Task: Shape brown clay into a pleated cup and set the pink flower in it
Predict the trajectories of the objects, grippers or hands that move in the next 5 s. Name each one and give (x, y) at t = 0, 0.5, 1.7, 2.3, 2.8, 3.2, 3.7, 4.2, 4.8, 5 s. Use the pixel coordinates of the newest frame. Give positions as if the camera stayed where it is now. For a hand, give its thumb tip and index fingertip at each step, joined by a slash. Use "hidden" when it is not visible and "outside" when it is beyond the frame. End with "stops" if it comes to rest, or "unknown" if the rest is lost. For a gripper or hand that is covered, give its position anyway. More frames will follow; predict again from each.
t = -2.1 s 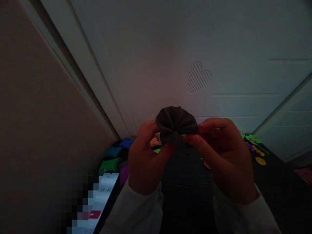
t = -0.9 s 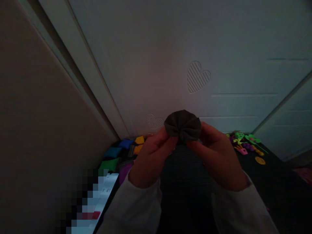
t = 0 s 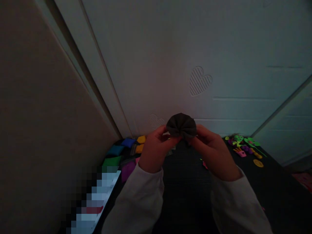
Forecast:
brown pleated clay cup: (181, 127) (183, 126) (177, 162) (176, 163) (177, 163) (177, 163) (180, 153) (181, 135) (183, 137) (186, 139)
pink clay flower: (205, 165) (205, 165) (205, 165) (205, 165) (209, 164) (209, 164) (206, 154) (199, 133) (191, 141) (190, 141)
left hand: (183, 137)/(181, 128) (184, 137)/(183, 128) (182, 169)/(179, 164) (181, 171)/(178, 163) (181, 171)/(178, 163) (181, 171)/(178, 163) (179, 158)/(178, 152) (178, 145)/(177, 134) (181, 147)/(180, 135) (182, 149)/(182, 135)
right hand: (187, 136)/(181, 130) (190, 170)/(185, 169) (186, 172)/(185, 166) (196, 165)/(196, 160) (207, 169)/(212, 159) (210, 165)/(212, 159) (205, 159)/(207, 150) (197, 145)/(200, 127) (194, 150)/(194, 131) (193, 150)/(193, 131)

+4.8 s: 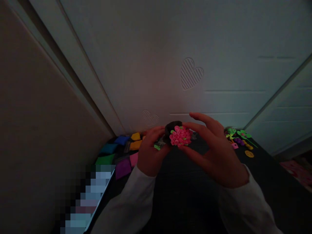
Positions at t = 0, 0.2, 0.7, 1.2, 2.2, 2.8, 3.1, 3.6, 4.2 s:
brown pleated clay cup: (175, 132) (178, 134) (177, 133) (176, 134) (179, 134) (172, 130) (176, 136) (175, 161) (177, 168)
pink clay flower: (180, 136) (181, 136) (177, 133) (176, 134) (179, 136) (171, 128) (176, 133) (175, 160) (177, 166)
left hand: (173, 142)/(171, 130) (174, 144)/(173, 131) (175, 142)/(172, 129) (176, 143)/(173, 129) (177, 145)/(174, 131) (174, 138)/(172, 129) (179, 143)/(177, 136) (176, 169)/(174, 159) (175, 175)/(175, 165)
right hand: (184, 145)/(183, 125) (183, 145)/(183, 125) (187, 146)/(187, 122) (186, 144)/(183, 129) (187, 141)/(184, 134) (197, 128)/(193, 122) (198, 129)/(194, 125) (187, 165)/(184, 158) (182, 172)/(180, 164)

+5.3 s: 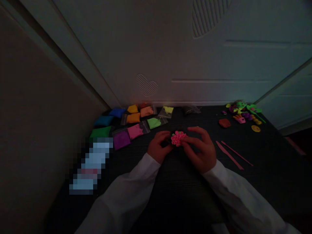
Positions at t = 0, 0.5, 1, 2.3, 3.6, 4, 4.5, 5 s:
right hand: (185, 144)/(182, 140) (185, 143)/(182, 139) (187, 142)/(183, 138) (185, 144)/(181, 140) (184, 144)/(180, 139) (185, 144)/(181, 140) (184, 145)/(180, 139) (179, 148)/(183, 127)

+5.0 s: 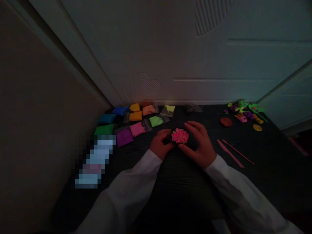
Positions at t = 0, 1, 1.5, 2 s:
brown pleated clay cup: (180, 138) (179, 135) (183, 136) (225, 129)
pink clay flower: (180, 136) (179, 132) (183, 133) (225, 126)
left hand: (175, 144)/(176, 135) (176, 141)/(178, 137) (177, 140)/(176, 136) (176, 136)/(176, 135)
right hand: (180, 145)/(184, 125) (180, 141)/(179, 136) (182, 142)/(183, 137) (223, 132)/(221, 127)

